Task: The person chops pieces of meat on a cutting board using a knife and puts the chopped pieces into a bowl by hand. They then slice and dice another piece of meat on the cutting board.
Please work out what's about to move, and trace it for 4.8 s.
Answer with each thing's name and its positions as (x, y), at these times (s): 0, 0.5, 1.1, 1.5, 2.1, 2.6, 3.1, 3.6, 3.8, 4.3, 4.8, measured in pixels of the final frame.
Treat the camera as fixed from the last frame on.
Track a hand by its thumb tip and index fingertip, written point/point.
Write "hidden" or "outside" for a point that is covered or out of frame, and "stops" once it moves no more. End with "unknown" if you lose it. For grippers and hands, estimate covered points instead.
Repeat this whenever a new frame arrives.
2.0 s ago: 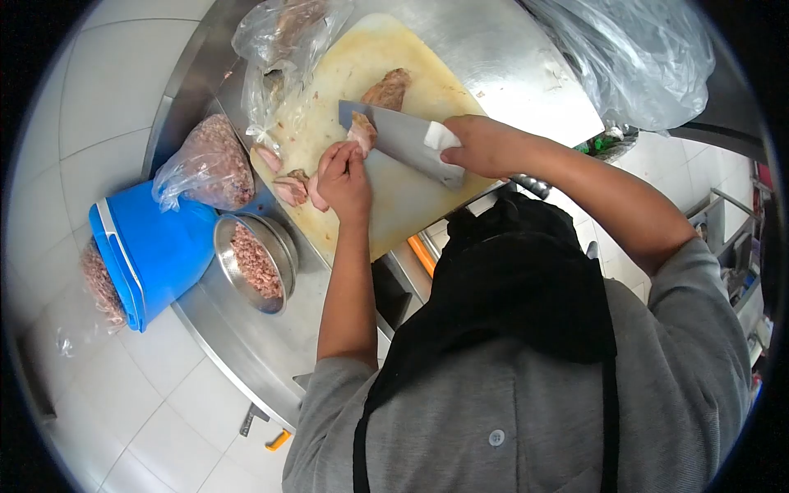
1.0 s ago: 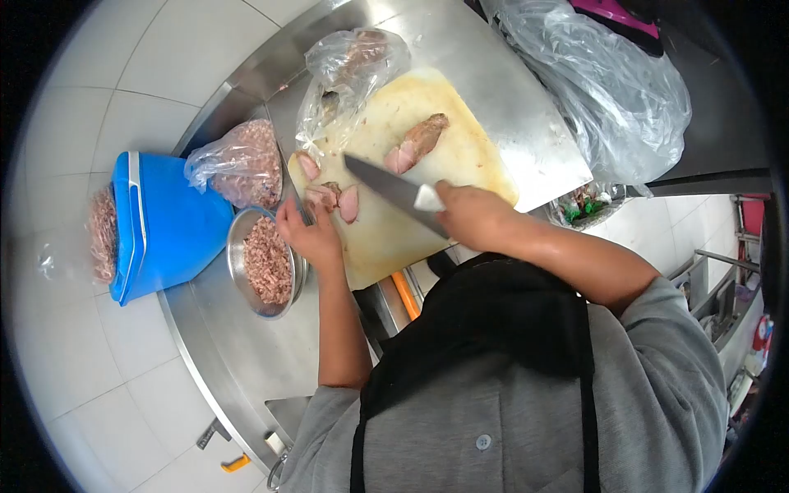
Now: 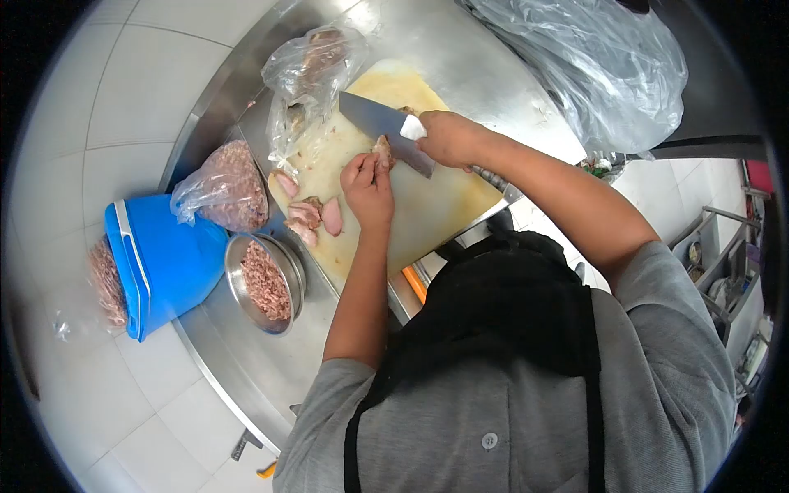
large kitchen knife: (397, 131) (419, 150) (415, 160) (408, 167) (367, 213) (445, 147) (401, 116) (435, 145) (416, 137) (424, 154) (404, 161)
chunk of browned meat: (386, 148) (385, 143) (395, 130) (395, 130) (395, 130) (389, 133) (379, 137) (387, 151) (386, 150) (408, 127) (408, 127)
pink meat slice: hidden hidden (376, 159) (375, 158) (323, 207) (326, 216) stops
left hand: (384, 164)/(377, 156) (379, 164)/(372, 160) (374, 168)/(370, 165) (371, 170)/(368, 166) (324, 212)/(314, 207) (386, 157)/(381, 148) (386, 156)/(381, 149) (385, 162)/(384, 155) (385, 162)/(383, 157) (379, 166)/(378, 163) (374, 165)/(372, 162)
right hand: (420, 146)/(434, 139) (445, 164)/(451, 154) (442, 175)/(447, 166) (430, 178)/(436, 168) (405, 227)/(409, 212) (476, 164)/(489, 158) (427, 132)/(444, 128) (459, 152)/(470, 148) (437, 146)/(447, 142) (446, 171)/(451, 163) (430, 184)/(436, 172)

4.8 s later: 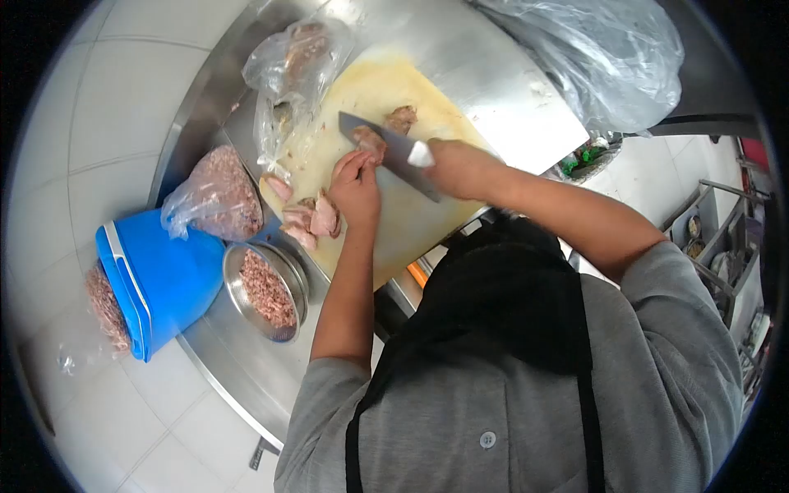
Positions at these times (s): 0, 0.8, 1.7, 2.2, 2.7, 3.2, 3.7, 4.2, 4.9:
large kitchen knife: (402, 154) (450, 135) (435, 128) (446, 147) (440, 155) (379, 187) (452, 127) (431, 113) (424, 126)
chunk of browned meat: (401, 120) (392, 130) (383, 134) (389, 127) (394, 115) (394, 115) (389, 120) stops
pink meat slice: (369, 143) (321, 174) stops
pink meat slice: hidden hidden hidden hidden (387, 137) (341, 190) (332, 187) stops
left hand: (370, 160)/(368, 157) (383, 145)/(376, 138) (388, 146)/(380, 139) (383, 147)/(379, 142) (380, 148)/(377, 147) (364, 192)/(354, 188) (370, 134)/(365, 126) (392, 131)/(387, 123) (390, 130)/(385, 126)
right hand: (431, 177)/(436, 163) (483, 155)/(495, 147) (465, 145)/(476, 140) (469, 162)/(474, 152) (464, 169)/(468, 161) (428, 206)/(424, 191) (482, 147)/(494, 144) (458, 133)/(471, 131) (444, 148)/(453, 145)

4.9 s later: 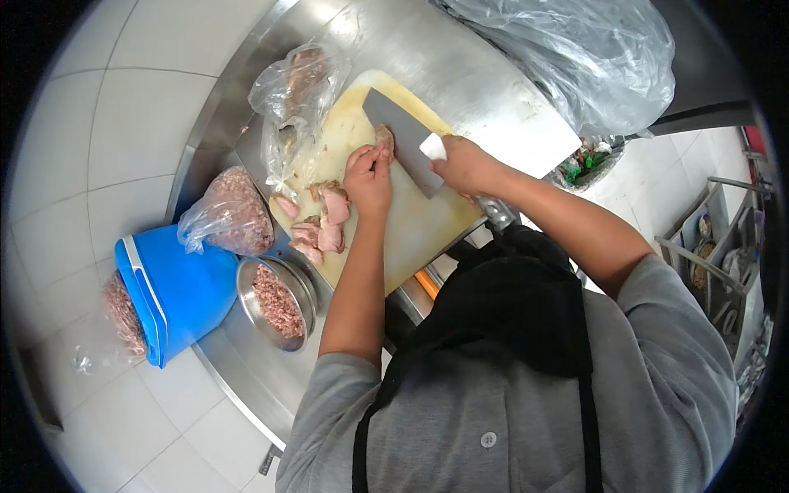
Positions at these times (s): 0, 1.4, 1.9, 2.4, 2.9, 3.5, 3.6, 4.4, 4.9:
large kitchen knife: (414, 145) (447, 149) (422, 133) (384, 119) (461, 133) (527, 134) (531, 142) (424, 182) (422, 184)
chunk of browned meat: (383, 141) (391, 131) (390, 135) (383, 132) (390, 133) (383, 169) (379, 167) (412, 186) (414, 191)
left hand: (385, 150)/(380, 146) (390, 136)/(387, 120) (385, 137)/(383, 125) (379, 136)/(378, 123) (389, 137)/(388, 119) (380, 177)/(379, 163) (379, 175)/(372, 158) (412, 202)/(389, 182) (407, 199)/(404, 192)
right hand: (433, 166)/(444, 162) (469, 168)/(484, 167) (444, 154)/(456, 153) (413, 153)/(418, 141) (485, 161)/(499, 154) (555, 161)/(562, 155) (560, 168)/(566, 159) (480, 188)/(473, 175) (474, 197)/(472, 185)

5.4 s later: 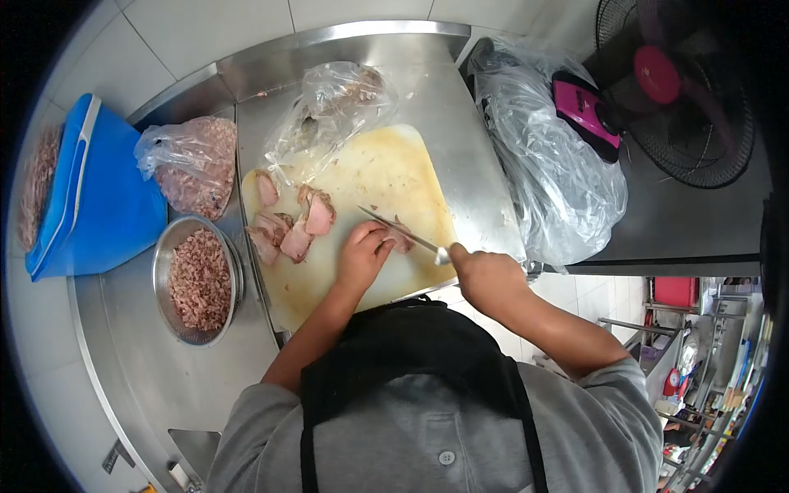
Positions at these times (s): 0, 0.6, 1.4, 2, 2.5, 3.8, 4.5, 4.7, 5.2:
large kitchen knife: (423, 244) (402, 236) (402, 243) (411, 246) (415, 269) (411, 233) (397, 232) stops
chunk of browned meat: (398, 237) (408, 240) (407, 239) (420, 221) stops
pink meat slice: (319, 214) (319, 214) (319, 214) (319, 214) (318, 206) (397, 245) stops
left hand: (390, 241)/(389, 235) (386, 241)/(385, 237) (381, 245)/(381, 240) (381, 251)/(381, 249) (329, 212)/(313, 198) (389, 247)/(389, 237) (385, 250)/(385, 241) (384, 249)/(384, 240) (386, 254)/(388, 248)
right hand: (464, 269)/(461, 259) (447, 262)/(442, 253) (447, 266)/(441, 257) (456, 269)/(447, 258) (456, 286)/(454, 275) (454, 256)/(448, 247) (443, 256)/(437, 244) (444, 267)/(438, 254) (442, 261)/(438, 253)

